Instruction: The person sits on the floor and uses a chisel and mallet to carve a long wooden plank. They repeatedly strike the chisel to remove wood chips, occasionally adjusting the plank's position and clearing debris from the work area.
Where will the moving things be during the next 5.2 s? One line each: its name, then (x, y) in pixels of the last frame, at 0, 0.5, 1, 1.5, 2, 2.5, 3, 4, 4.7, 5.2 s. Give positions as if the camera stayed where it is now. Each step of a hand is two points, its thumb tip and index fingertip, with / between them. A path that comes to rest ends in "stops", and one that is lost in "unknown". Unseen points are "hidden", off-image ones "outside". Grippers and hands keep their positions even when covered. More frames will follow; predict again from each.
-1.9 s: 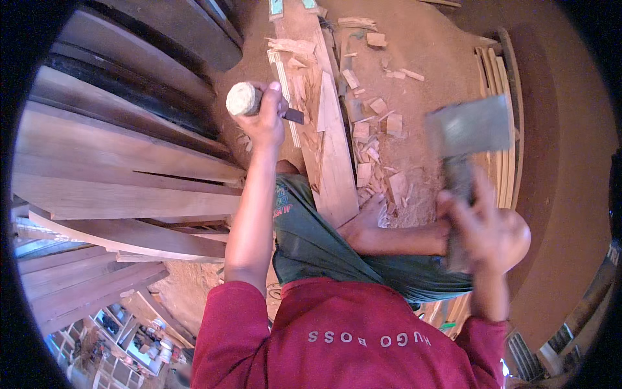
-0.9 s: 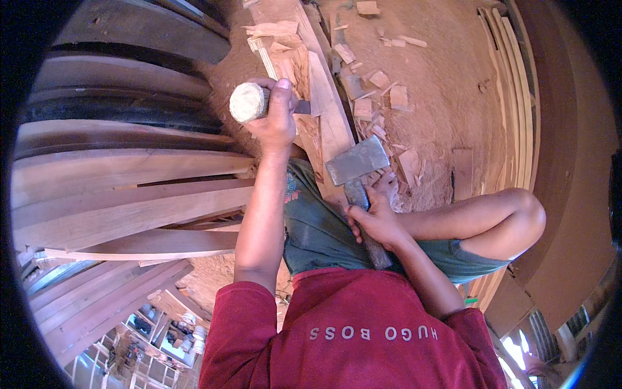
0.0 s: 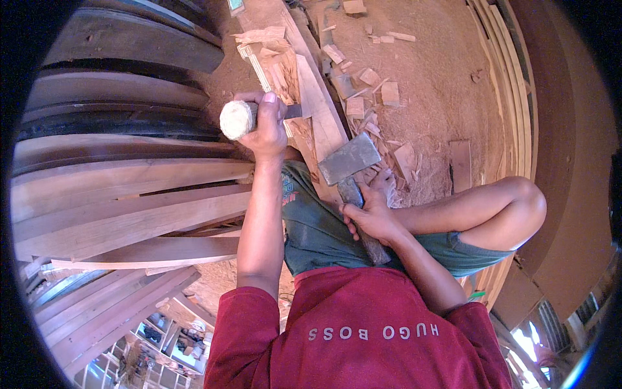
wooden-handled chisel: (262, 116) (265, 106) (262, 98) (269, 91) (232, 106) (262, 72) (237, 105) (307, 180) (331, 183) (288, 228)
steel hatchet with dark handle: (351, 192) (360, 170) (280, 94) (250, 56) (397, 123) (402, 159) (375, 151) (374, 157) (363, 161) (361, 163)
left hand: (268, 95)/(262, 99) (271, 86)/(263, 88) (270, 82)/(255, 83) (293, 78)/(274, 73) (221, 86)/(219, 90) (280, 59)/(277, 67) (248, 107)/(244, 105) (338, 172)/(307, 131) (339, 193)/(323, 154) (314, 220)/(302, 206)
right hand: (342, 209)/(344, 185) (361, 188)/(367, 145) (318, 125)/(320, 76) (275, 139)/(289, 39) (389, 149)/(395, 108) (393, 170)/(397, 161) (367, 162)/(370, 154) (365, 167)/(374, 162) (350, 161)/(359, 161) (345, 161)/(354, 163)

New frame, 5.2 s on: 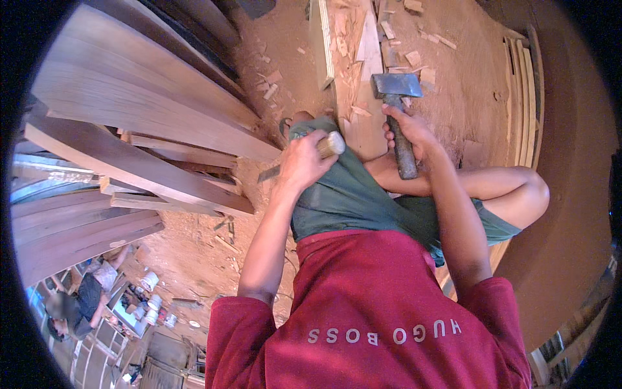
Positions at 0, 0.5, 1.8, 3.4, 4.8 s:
wooden-handled chisel: (303, 159) (303, 38) hidden (341, 26) (340, 8)
steel hatchet with dark handle: (397, 115) (395, 109) outside (420, 10) (419, 5)
left hand: (335, 156)/(326, 139) (323, 21)/(309, 22) (362, 14)/(347, 3) (364, 9)/outside outside
right hand: (384, 107)/(389, 114) (383, 106)/(387, 108) outside (428, 30)/(436, 10) (431, 31)/(440, 17)

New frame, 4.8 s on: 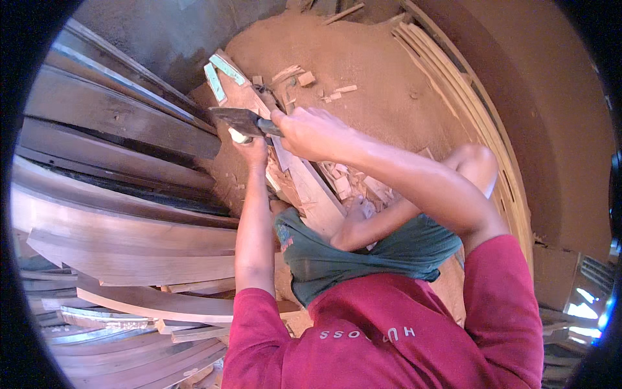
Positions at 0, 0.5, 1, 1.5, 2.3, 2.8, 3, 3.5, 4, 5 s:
wooden-handled chisel: (249, 137) (244, 127) (250, 130) (255, 133) (244, 114) (243, 121) (246, 124) (230, 118) (238, 108) (236, 109)
steel hatchet with dark handle: (266, 126) (304, 113) (207, 100) (264, 116) (259, 83) (235, 83) (251, 107) (350, 118) (313, 110) (285, 96)
left hand: (255, 118)/(237, 114) (243, 114)/(241, 114) (254, 112)/(246, 110) (262, 115)/(246, 109) (252, 103)/(246, 102) (252, 113)/(241, 111) (259, 108)/(247, 103) (237, 108)/(233, 108) (248, 98)/(246, 100) (243, 95)/(243, 99)
right hand: (286, 137)/(286, 118) (305, 128)/(308, 110) (222, 116)/(229, 90) (268, 126)/(265, 101) (260, 100)/(271, 80) (240, 109)/(246, 81) (251, 115)/(257, 91) (343, 132)/(349, 111) (308, 126)/(315, 107) (283, 109)/(293, 96)

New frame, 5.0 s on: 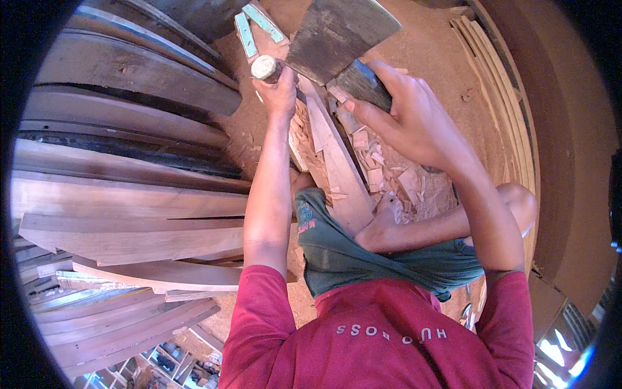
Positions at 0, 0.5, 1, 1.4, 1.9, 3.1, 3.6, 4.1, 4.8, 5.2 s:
wooden-handled chisel: (275, 76) (280, 77) (284, 79) (288, 88) (271, 144) (264, 274) (203, 323) (354, 280) (374, 274) (402, 279)
steel hatchet with dark handle: (360, 84) (305, 57) (315, 53) (320, 77) (439, 170) (512, 226) (431, 253) stops
long curved wooden plank: (333, 163) (333, 163) (333, 163) (333, 163) (333, 163) (333, 163) (333, 163) (389, 294) (386, 301) (399, 298)
left hand: (288, 60)/(286, 65) (296, 62)/(284, 57) (304, 62)/(291, 56) (307, 68)/(298, 64) (280, 124)/(274, 126) (274, 274)/(270, 272) (219, 316)/(215, 312) (362, 295)/(394, 281) (366, 295)/(393, 281) (415, 301)/(424, 284)
right hand: (356, 102)/(367, 84) (317, 75)/(326, 57) (320, 71)/(338, 54) (335, 98)/(341, 71) (427, 179)/(433, 165) (504, 219)/(504, 216) (426, 263)/(437, 257) (397, 352)/(425, 343) (400, 354)/(420, 333) (422, 347)/(443, 334)

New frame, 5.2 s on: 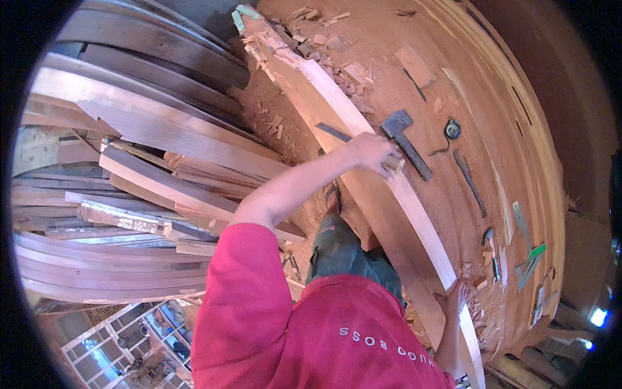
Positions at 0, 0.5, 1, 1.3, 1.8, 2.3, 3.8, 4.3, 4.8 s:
wooden-handled chisel: (361, 145) (351, 154) (359, 146) (341, 159) (335, 165) (327, 163) (344, 171) (347, 187) (325, 191)
long curved wooden plank: (389, 209) (376, 190) (387, 193) (388, 203) (413, 263) (421, 280) (402, 282) (404, 242) (371, 177)
left hand: (387, 178)/(395, 158) (380, 179)/(381, 160) (389, 173)/(390, 153) (365, 183)/(372, 164) (340, 179)/(367, 163) (326, 172)/(353, 158) (340, 188)/(363, 173) (355, 198)/(376, 182) (335, 196)/(347, 175)
right hand: (436, 295)/(463, 276) (437, 298)/(457, 270) (443, 295)/(461, 270) (429, 297)/(452, 280) (423, 301)/(449, 279) (436, 324)/(455, 307) (418, 343)/(436, 327) (428, 335)/(451, 320) (385, 197)/(406, 174)

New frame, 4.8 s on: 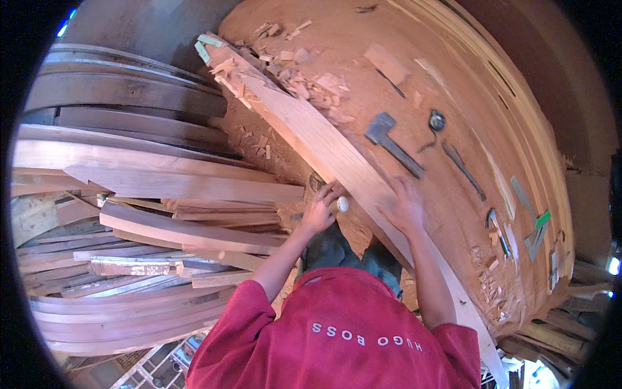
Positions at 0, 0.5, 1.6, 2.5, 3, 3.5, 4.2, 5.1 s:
wooden-handled chisel: (325, 209) (253, 231) (249, 227) (230, 233) (202, 190) (221, 60) (231, 51) (239, 55)
steel hatchet with dark handle: (392, 146) (392, 146) (392, 146) (394, 149) (394, 150) (398, 151) (386, 107) (341, 77)
long curved wooden plank: (367, 187) (318, 149) (317, 140) (274, 92) stops
left hand: (336, 211)/(343, 189) (260, 232)/(254, 221) (256, 226)/(252, 223) (234, 219)/(230, 217) (205, 171)/(197, 171) (223, 49)/(220, 51) (243, 40)/(241, 47) (252, 46)/(249, 50)
right hand: (384, 205)/(401, 178) (324, 173)/(334, 129) (330, 170)/(336, 128) (359, 137)/(353, 130) (409, 161)/(412, 153) (397, 161)/(398, 150) (387, 116)/(388, 106) (342, 88)/(340, 85)

